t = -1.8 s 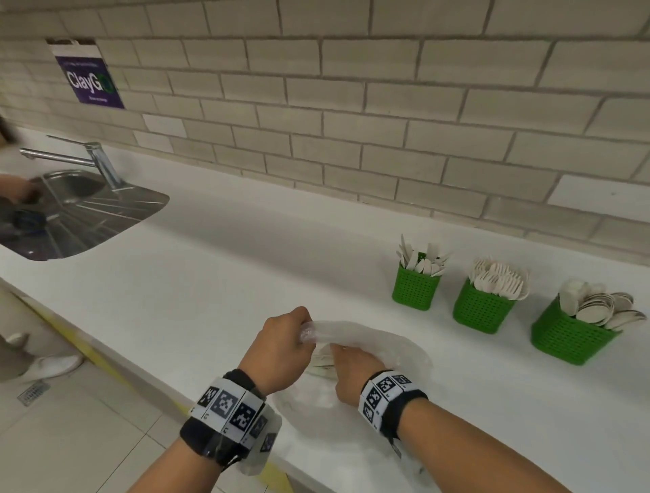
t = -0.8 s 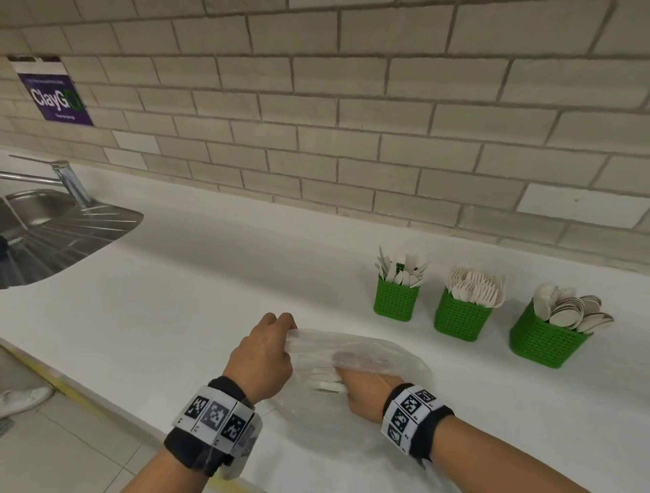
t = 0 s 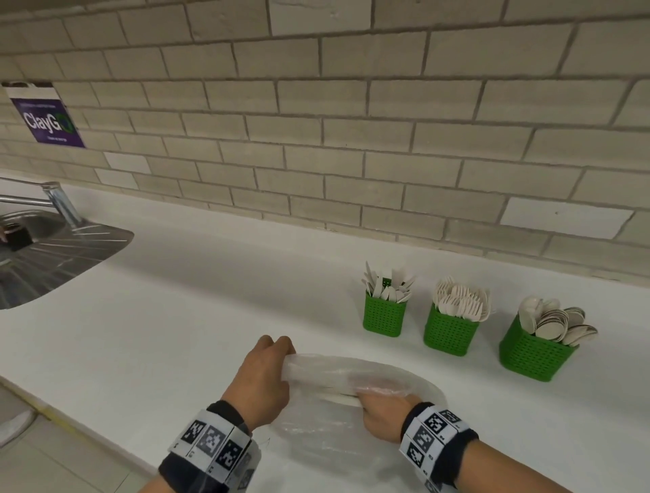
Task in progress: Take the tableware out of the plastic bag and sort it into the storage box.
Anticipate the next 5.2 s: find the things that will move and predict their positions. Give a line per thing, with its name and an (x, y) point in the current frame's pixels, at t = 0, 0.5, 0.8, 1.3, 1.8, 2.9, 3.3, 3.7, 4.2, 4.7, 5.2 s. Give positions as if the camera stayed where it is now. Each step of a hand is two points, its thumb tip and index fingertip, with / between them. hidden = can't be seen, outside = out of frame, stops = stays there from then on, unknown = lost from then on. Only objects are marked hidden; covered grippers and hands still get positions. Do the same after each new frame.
clear plastic bag: (347, 412) (346, 410) (341, 406) (341, 410) (352, 403) (346, 399) (349, 350) stops
bunch of white plastic cutlery: (343, 397) (337, 393) (335, 406) (339, 423) (357, 407) (478, 326) (474, 339) (455, 325) (439, 351) (425, 376) (420, 354)
left hand: (284, 377)/(294, 360) (273, 367)/(285, 360) (279, 360)/(289, 356) (270, 374)/(284, 368) (288, 364)/(302, 359) (297, 368)/(293, 342) (362, 364)/(357, 307) (502, 345)/(494, 322) (452, 333)/(450, 349) (418, 339)/(431, 350) (423, 321)/(433, 341)
right hand: (370, 400)/(361, 402) (365, 402)/(362, 415) (355, 427)/(336, 399) (347, 431)/(330, 410) (357, 420)/(343, 401) (455, 306)/(463, 323) (441, 314)/(464, 336) (441, 332)/(422, 316) (424, 356)/(450, 345) (431, 367)/(440, 352) (432, 325)/(442, 341)

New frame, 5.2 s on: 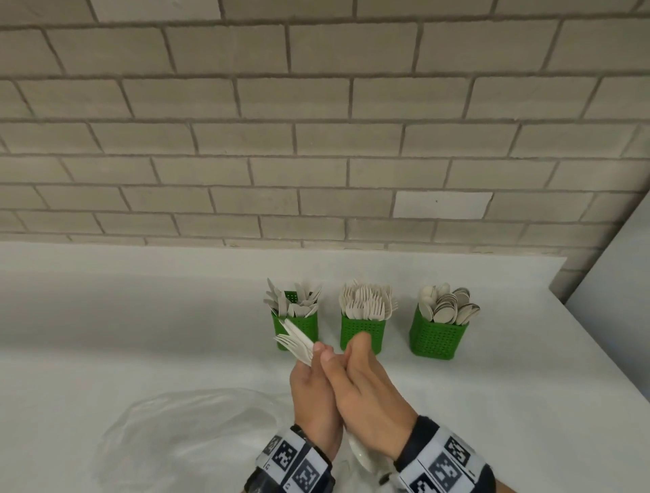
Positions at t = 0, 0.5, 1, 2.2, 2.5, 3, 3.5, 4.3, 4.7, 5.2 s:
bunch of white plastic cutlery: (323, 381) (308, 365) (325, 374) (332, 391) (357, 415) (343, 408) (341, 401) (295, 374) (286, 384) (292, 387)
white plastic utensil: hidden hidden hidden hidden (396, 435) (396, 435) (396, 435) (396, 435) (368, 419) hidden
left hand: (325, 340)/(337, 359) (280, 310)/(291, 323) (329, 316)/(325, 346) (287, 322)/(284, 353) (284, 304)/(277, 343) (369, 438)/(349, 428) (363, 418)/(343, 415) (324, 366)/(314, 369) (318, 373)/(310, 375) (319, 374)/(308, 386)
right hand: (328, 349)/(342, 362) (388, 349)/(369, 363) (345, 363)/(341, 379) (400, 427)/(373, 400) (400, 409)/(369, 392) (366, 389)/(334, 384) (360, 329)/(340, 315) (395, 421)/(404, 422) (374, 429)/(359, 409) (379, 451)/(377, 449)

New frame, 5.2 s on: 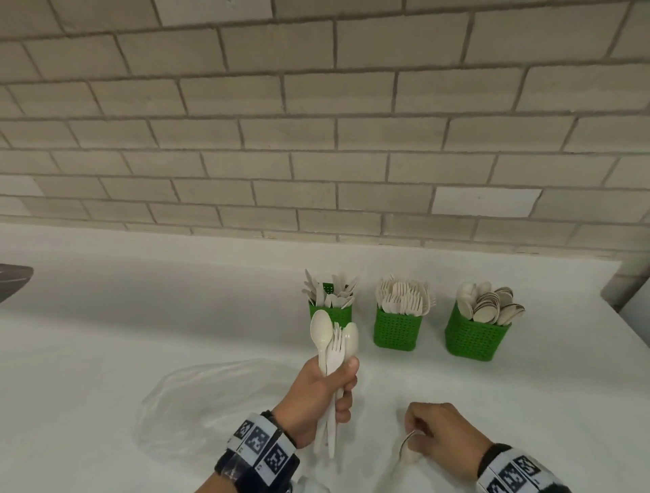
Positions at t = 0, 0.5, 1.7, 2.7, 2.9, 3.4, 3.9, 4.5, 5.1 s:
bunch of white plastic cutlery: (332, 371) (367, 377) (400, 389) (351, 351) (354, 345) (376, 361) (343, 366) (350, 370) (363, 372)
white plastic spoon: (403, 457) (410, 390) hidden hidden hidden hidden hidden hidden hidden
white plastic knife: hidden hidden hidden (428, 342) (403, 361) (404, 336) (372, 251) (337, 294) hidden
left hand: (359, 360)/(347, 372) (395, 368)/(411, 368) (390, 403)/(404, 351) (390, 354)/(370, 347) (397, 342)/(372, 334) (398, 377)/(383, 343) (353, 374)/(339, 328) (340, 384)/(337, 331) (340, 384)/(350, 310)
right hand: (413, 443)/(412, 440) (399, 362)/(406, 360) (424, 367)/(418, 355) (481, 373)/(474, 371) (433, 404)/(431, 403) (416, 318)/(408, 293) (403, 214)/(393, 215) (341, 286)/(339, 298) (392, 355)/(378, 342)

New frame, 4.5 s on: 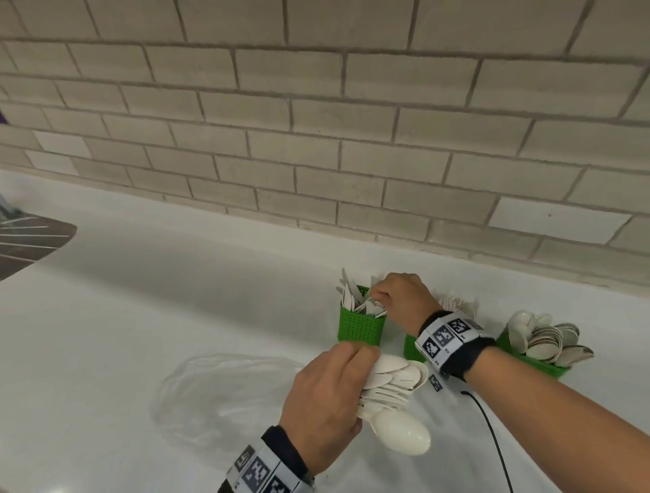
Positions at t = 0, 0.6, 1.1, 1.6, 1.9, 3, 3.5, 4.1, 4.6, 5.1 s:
bunch of white plastic cutlery: (386, 396) (401, 401) (413, 408) (419, 408) (411, 405) (372, 390) (373, 354) (409, 394) (406, 392) (413, 389)
white plastic knife: hidden hidden hidden hidden (427, 385) (372, 297) hidden hidden hidden hidden
left hand: (370, 408)/(377, 352) (370, 406)/(396, 331) (370, 413)/(406, 333) (383, 420)/(412, 343) (379, 420)/(411, 344) (362, 411)/(365, 354) (405, 363)/(391, 389) (438, 393)/(455, 404) (435, 391)/(438, 385) (435, 410)/(425, 364)
right hand: (378, 293)/(374, 305) (448, 400)/(433, 381) (456, 415)/(442, 389) (428, 408)/(442, 410) (445, 382)/(454, 396) (378, 290)/(377, 298) (408, 352)/(407, 323) (455, 373)/(462, 355) (441, 378)/(447, 354) (430, 374)/(428, 353)

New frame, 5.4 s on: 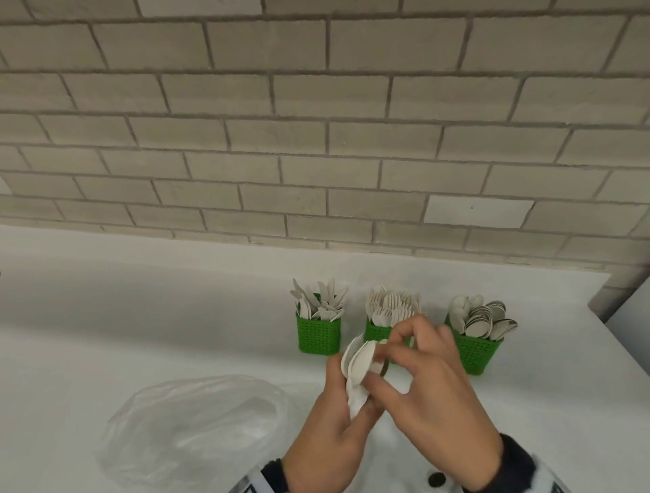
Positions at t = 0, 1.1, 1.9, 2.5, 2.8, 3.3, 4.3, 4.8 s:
bunch of white plastic cutlery: (359, 378) (338, 397) (365, 385) (364, 386) (381, 398) (378, 396) (335, 361) (339, 354)
white plastic fork: hidden (422, 258) (404, 298) hidden hidden hidden hidden hidden
white plastic fork: hidden hidden hidden hidden hidden (384, 375) (390, 276) (389, 273)
left hand: (382, 392)/(369, 346) (353, 433)/(352, 380) (382, 398)/(376, 361) (378, 396)/(375, 367) (398, 413)/(388, 388) (401, 416)/(384, 371) (347, 372)/(348, 357) (355, 366)/(351, 344)
right hand: (365, 381)/(364, 374) (439, 235)/(434, 241) (402, 289)/(406, 293) (371, 327)/(358, 315) (380, 395)/(370, 384) (398, 356)/(374, 352) (412, 257)/(383, 255) (399, 247)/(385, 254)

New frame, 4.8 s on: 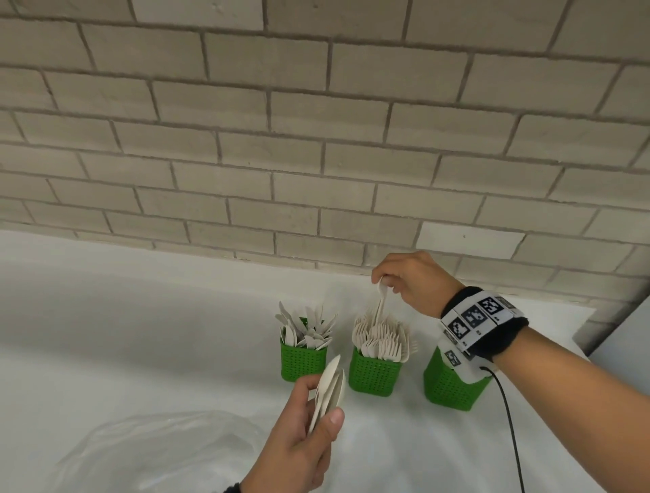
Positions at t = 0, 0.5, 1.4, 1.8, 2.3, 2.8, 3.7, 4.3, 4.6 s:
bunch of white plastic cutlery: (326, 394) (318, 384) (325, 401) (339, 424) (356, 448) (372, 469) (404, 443) (427, 432) (438, 421)
white plastic fork: (381, 303) (370, 318) hidden hidden hidden hidden hidden hidden hidden
small stack of white plastic spoons: hidden hidden hidden (383, 444) (378, 470) (383, 491) (425, 467) (444, 450) (451, 441)
left hand: (343, 411)/(339, 383) (328, 396)/(334, 381) (351, 411)/(344, 382) (366, 419)/(361, 403) (382, 442)/(382, 422) (412, 480)/(400, 444) (426, 443)/(429, 447) (434, 416)/(455, 429) (450, 414)/(450, 426)
right hand: (392, 276)/(377, 283) (371, 316)/(362, 309) (332, 413)/(346, 394) (398, 406)/(399, 414) (393, 421)/(393, 420) (394, 449)/(386, 426) (436, 434)/(444, 426) (457, 435)/(456, 419) (468, 435)/(462, 419)

